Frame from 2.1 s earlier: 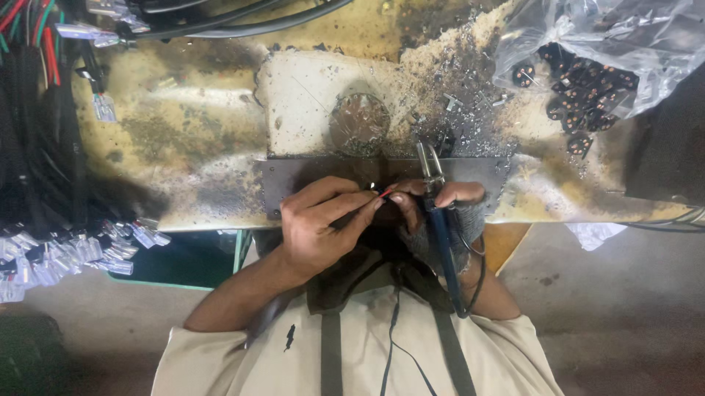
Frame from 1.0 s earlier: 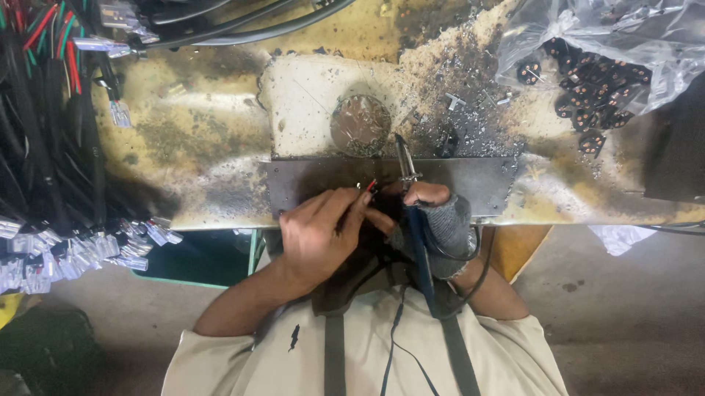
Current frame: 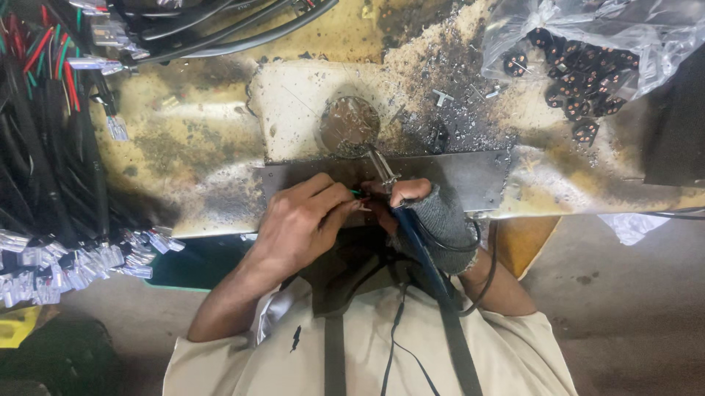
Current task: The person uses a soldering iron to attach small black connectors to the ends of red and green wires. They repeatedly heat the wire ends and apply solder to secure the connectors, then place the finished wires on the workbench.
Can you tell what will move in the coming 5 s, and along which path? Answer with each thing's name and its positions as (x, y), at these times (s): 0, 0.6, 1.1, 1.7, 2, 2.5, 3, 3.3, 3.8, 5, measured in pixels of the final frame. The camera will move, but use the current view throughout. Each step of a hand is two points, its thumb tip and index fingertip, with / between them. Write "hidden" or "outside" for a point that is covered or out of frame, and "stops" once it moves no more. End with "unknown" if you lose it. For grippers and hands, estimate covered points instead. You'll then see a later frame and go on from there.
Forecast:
blue-handled soldering iron: (408, 225) (419, 265) (427, 261) (446, 256) (428, 266) (452, 257) (440, 235) (479, 194) (470, 196) (429, 217)
black cable with red and green wires: (344, 207) (343, 202) (343, 203) (344, 202) (344, 202) (345, 202) (345, 202) (345, 205) (346, 204) (324, 213)
left hand: (352, 208)/(348, 203) (363, 200)/(350, 202) (366, 200)/(351, 204) (366, 200)/(350, 204) (363, 199)/(349, 204) (366, 197)/(349, 203) (365, 198)/(349, 205) (366, 196)/(350, 203) (367, 195)/(349, 203) (347, 211)/(323, 191)
right hand: (386, 213)/(404, 215) (406, 229)/(410, 232) (413, 233)/(418, 242) (411, 233)/(419, 228) (403, 236)/(413, 233) (418, 221)/(425, 226) (418, 228)/(430, 213) (448, 150)/(479, 153) (416, 178)/(458, 150) (385, 193)/(421, 181)

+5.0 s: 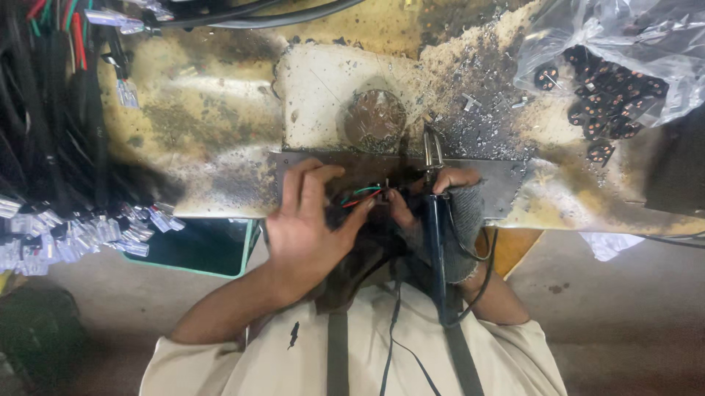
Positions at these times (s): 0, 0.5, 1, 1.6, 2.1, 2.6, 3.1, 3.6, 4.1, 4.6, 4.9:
blue-handled soldering iron: (437, 220) (444, 233) (446, 225) (467, 226) (455, 221) (450, 219) (458, 223) stops
black cable with red and green wires: (339, 207) (214, 54) stops
black cable with red and green wires: hidden hidden hidden (366, 227) (357, 215) (347, 209) (357, 217) (373, 210) (378, 211) (370, 222) (342, 184)
small round black connector: (383, 189) (367, 103) outside outside outside hidden hidden hidden hidden hidden hidden
left hand: (359, 206)/(337, 184) (142, 68)/(81, 20) (20, 99)/(17, 98) (364, 241)/(363, 235) (380, 212)/(377, 206) (376, 201)/(370, 194) (383, 208)/(378, 197) (380, 208)/(382, 190) (386, 213)/(389, 189) (374, 210)/(384, 204) (359, 171)/(357, 164)
right hand: (395, 191)/(434, 184) (406, 196)/(416, 194) (416, 204)/(444, 187) (415, 195)/(454, 183) (406, 197)/(436, 184) (399, 204)/(414, 190) (405, 201)/(406, 199) (401, 202)/(405, 202) (402, 200)/(409, 202) (405, 197)/(411, 195) (409, 202)/(441, 191)

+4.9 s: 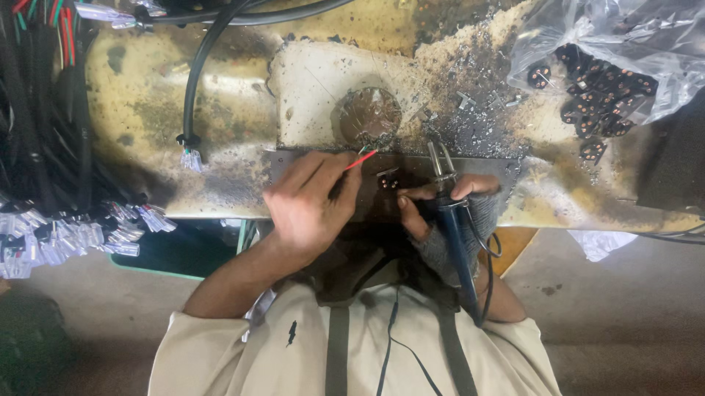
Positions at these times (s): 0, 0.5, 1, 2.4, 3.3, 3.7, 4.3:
blue-handled soldering iron: (453, 227) (429, 238) (436, 266) (454, 264) (438, 253) (452, 219) (457, 228)
black cable with red and green wires: (337, 183) (348, 202) (363, 203) (375, 200) stops
left hand: (354, 169)/(352, 162) (375, 193)/(369, 187) (381, 198)/(373, 190) stops
right hand: (404, 201)/(436, 190) (384, 217)/(399, 193) (426, 232)/(439, 230) (449, 229)/(454, 226) (411, 243)/(401, 237) (410, 203)/(433, 195) (407, 200)/(410, 196)

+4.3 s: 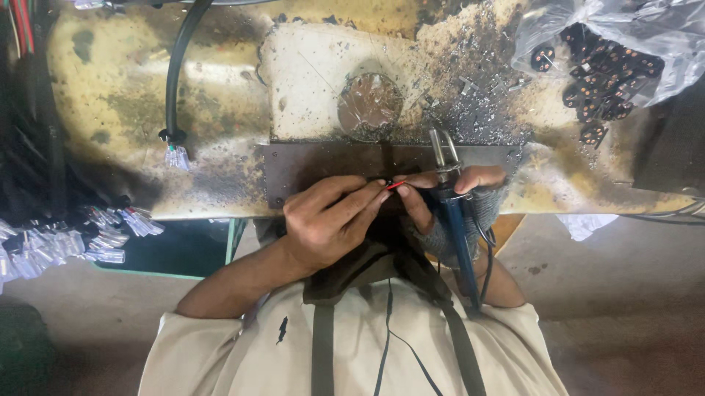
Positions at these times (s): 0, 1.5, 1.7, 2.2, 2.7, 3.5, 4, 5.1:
blue-handled soldering iron: (455, 217) (416, 218) (418, 220) (424, 223) (440, 246) (438, 251) (440, 253) (456, 238)
black cable with red and green wires: (371, 196) (355, 204) (342, 206) (354, 198) (355, 195) (355, 197) (355, 197) (356, 192)
left hand: (381, 193)/(378, 181) (373, 189)/(372, 185) (373, 207)/(372, 205) (369, 190)/(359, 187) (374, 187)/(361, 191) (373, 190)/(358, 194) (372, 189)/(357, 193) (371, 186)/(359, 185)
right hand: (404, 189)/(407, 186) (381, 204)/(410, 191) (393, 196)/(404, 183) (387, 201)/(416, 185) (427, 208)/(440, 206) (418, 219)/(429, 222) (421, 222)/(432, 224) (427, 210)/(435, 204)

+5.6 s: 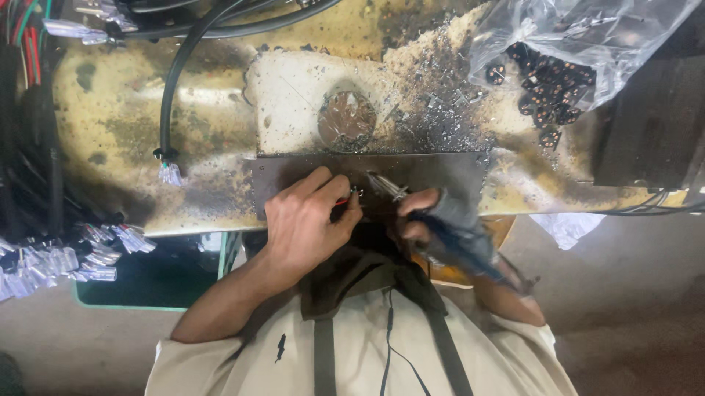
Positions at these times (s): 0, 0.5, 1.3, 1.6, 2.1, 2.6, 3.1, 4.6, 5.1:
blue-handled soldering iron: (446, 231) (473, 197) (416, 220) (409, 229) (431, 201) (414, 208) (408, 198) (441, 200) (432, 204)
black cable with red and green wires: (340, 204) (340, 203) (341, 201) (341, 201) (343, 201) (341, 198) (276, 205) (224, 20) (224, 20)
small round black connector: hidden hidden hidden (413, 171) (391, 174) (371, 181) (373, 177) (371, 191) (371, 191)
left hand: (355, 197)/(341, 200) (356, 197)/(341, 200) (354, 200)/(342, 196) (355, 193)/(341, 197) (357, 188)/(341, 194) (354, 189)/(342, 191) (303, 192)/(291, 177) (333, 231)/(327, 231) (366, 199)/(362, 195)
right hand: (410, 223)/(420, 208) (461, 160)/(469, 158) (411, 196)/(397, 180) (404, 201)/(395, 192) (381, 176)/(422, 152) (372, 183)/(407, 166) (371, 181)/(403, 164) (398, 175)/(426, 162) (390, 181)/(421, 165)

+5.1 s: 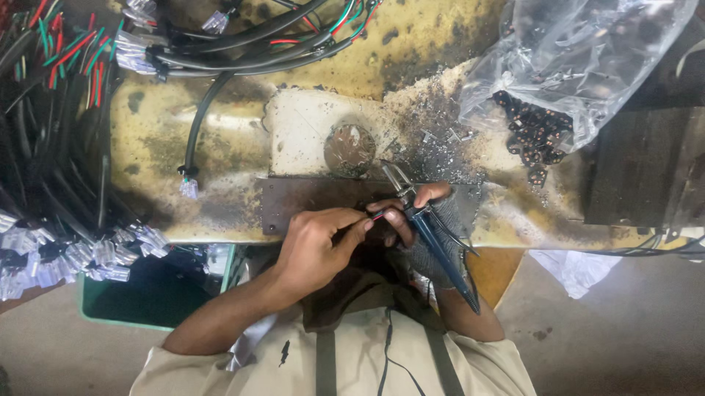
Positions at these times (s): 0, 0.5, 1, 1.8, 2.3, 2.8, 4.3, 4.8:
blue-handled soldering iron: (428, 234) (431, 231) (432, 235) (424, 238) (409, 253) (420, 277) (439, 288) (425, 280)
black cable with red and green wires: (347, 229) (339, 229) (343, 234) (333, 220) (332, 225) (343, 235) (351, 233) (351, 233)
left hand: (366, 225)/(363, 221) (360, 221)/(357, 217) (364, 225)/(359, 218) (348, 204)/(345, 196) (356, 215)/(347, 212) (364, 225)/(358, 220) (369, 229)/(358, 225) (369, 230)/(358, 226)
right hand: (390, 210)/(420, 197) (385, 213)/(422, 196) (382, 220)/(419, 199) (381, 217)/(419, 204) (372, 237)/(405, 217) (399, 251)/(415, 246) (420, 259)/(430, 258) (410, 251)/(421, 248)

